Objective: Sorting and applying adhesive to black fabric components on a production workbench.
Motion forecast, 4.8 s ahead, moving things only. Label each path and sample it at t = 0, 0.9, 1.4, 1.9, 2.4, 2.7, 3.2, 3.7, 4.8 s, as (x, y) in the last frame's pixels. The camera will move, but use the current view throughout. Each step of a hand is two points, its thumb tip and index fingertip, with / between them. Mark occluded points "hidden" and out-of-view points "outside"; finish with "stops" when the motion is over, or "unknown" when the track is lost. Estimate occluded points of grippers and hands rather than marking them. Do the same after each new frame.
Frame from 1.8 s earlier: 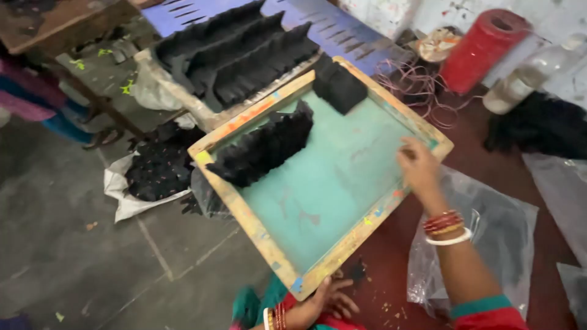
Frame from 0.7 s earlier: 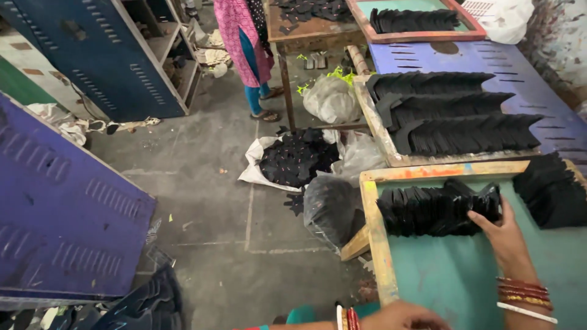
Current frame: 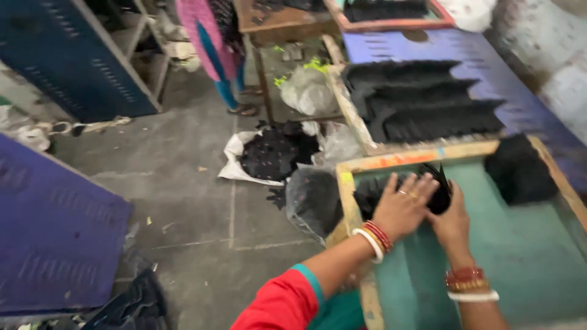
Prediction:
stack of black fabric pieces: (435, 189) (427, 173) (415, 175) (471, 194) outside outside outside outside outside
left hand: (424, 208)/(433, 181) (410, 207)/(417, 180) (410, 211)/(418, 189) (423, 223)/(424, 195) (448, 316)/outside outside outside outside outside
right hand: (424, 207)/(452, 181) (413, 186)/(445, 167) (413, 188)/(429, 162) (451, 205)/(486, 187) outside outside outside outside outside

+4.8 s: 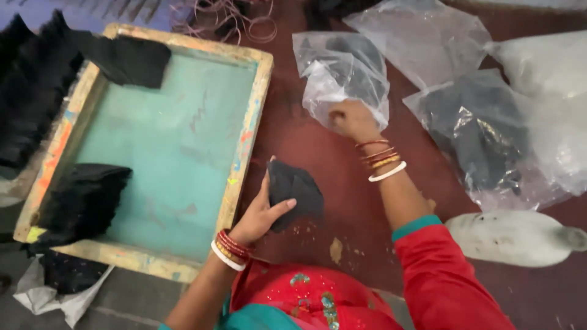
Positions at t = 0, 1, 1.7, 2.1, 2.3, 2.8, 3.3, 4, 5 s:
stack of black fabric pieces: (294, 194) (328, 143) (324, 143) stops
stack of black fabric pieces: (94, 191) (94, 191) (109, 191) (122, 181) (122, 175) (123, 171) (115, 165) (111, 159) (324, 189)
left hand: (292, 204)/(272, 161) (332, 170)/(324, 117) (85, 219)/(95, 166) (94, 183)/(108, 170) (94, 179)/(109, 167) (96, 175)/(114, 167) (102, 182)/(120, 169) (101, 180)/(118, 164) (288, 236)/(285, 193)
right hand: (339, 117)/(334, 112) (387, 180)/(390, 165) (355, 172)/(353, 161) (392, 162)/(382, 152) (381, 154)/(375, 141) (344, 163)/(337, 153) (324, 169)/(313, 159) (217, 196)/(203, 189) (316, 212)/(310, 177)

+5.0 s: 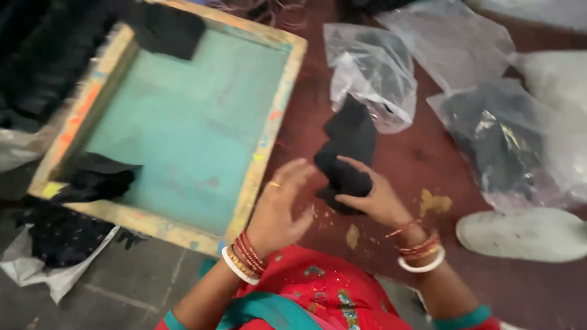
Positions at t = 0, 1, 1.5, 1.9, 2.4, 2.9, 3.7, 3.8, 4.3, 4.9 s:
stack of black fabric pieces: (352, 128) (352, 128) (352, 128) (352, 128) (352, 128) (352, 128) (352, 128) (352, 128) (352, 101) (341, 115)
stack of black fabric pieces: (345, 180) (364, 206) (374, 203) (345, 199) (350, 194) (343, 201) (352, 195) (350, 188) (353, 134) (332, 156)
left hand: (312, 213)/(317, 171) (330, 212)/(330, 181) (330, 208)/(330, 178) (329, 210)/(334, 179) (339, 205)/(342, 178) (327, 227)/(336, 178) (339, 217)/(340, 170) (343, 213)/(338, 163) (349, 169)/(341, 112) (197, 172)/(205, 126)
right hand: (338, 197)/(336, 164) (378, 226)/(396, 177) (401, 213)/(423, 193) (366, 232)/(359, 218) (339, 231)/(324, 216) (348, 221)/(373, 170) (343, 217)/(362, 165) (344, 209)/(362, 157) (352, 161)/(374, 119) (374, 156)/(396, 126)

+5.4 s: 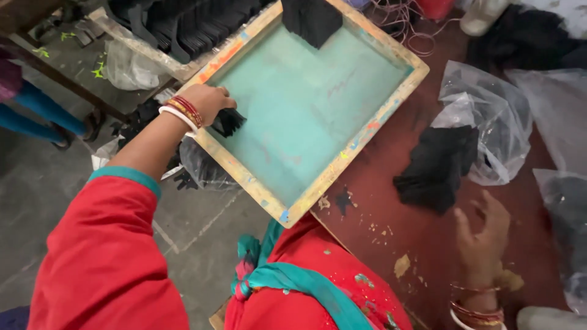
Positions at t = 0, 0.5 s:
stack of black fabric pieces: (225, 117) (235, 109)
left hand: (212, 112)/(233, 107) (227, 100)/(244, 93)
right hand: (458, 210)/(484, 193) (417, 201)/(427, 182)

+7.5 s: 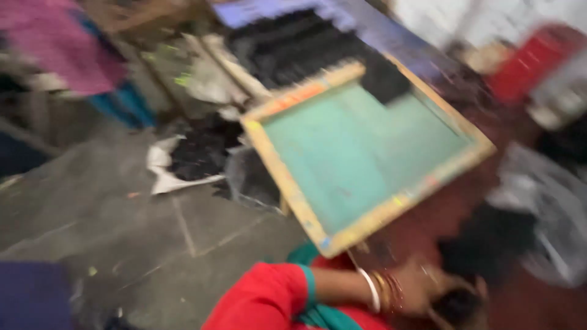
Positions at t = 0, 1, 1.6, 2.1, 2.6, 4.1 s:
stack of black fabric pieces: (456, 305) (459, 266) (460, 274) (459, 275) (460, 278) (475, 269)
left hand: (439, 308)/(467, 289) (434, 290)/(439, 260) (435, 291)/(439, 257) (441, 302)/(447, 251) (446, 307)/(458, 261) (431, 324)/(458, 275)

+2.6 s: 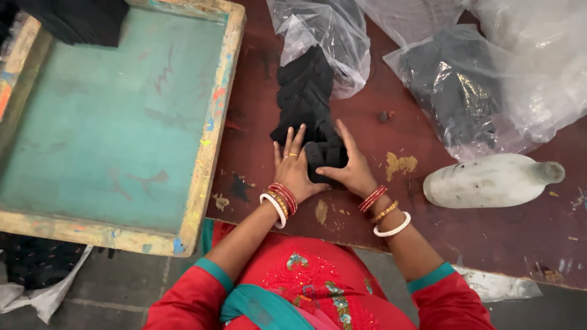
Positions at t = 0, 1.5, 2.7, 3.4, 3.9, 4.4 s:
stack of black fabric pieces: (323, 154) (323, 140) (317, 120) (317, 123) (304, 128) (304, 128)
left hand: (328, 187)/(310, 144) (325, 213)/(313, 162) (313, 145)/(296, 97) (320, 144)/(293, 102) (346, 141)/(351, 128) (347, 142)/(351, 133)
right hand: (318, 171)/(338, 123) (323, 198)/(322, 183) (313, 137)/(336, 93) (382, 108)/(383, 94) unknown

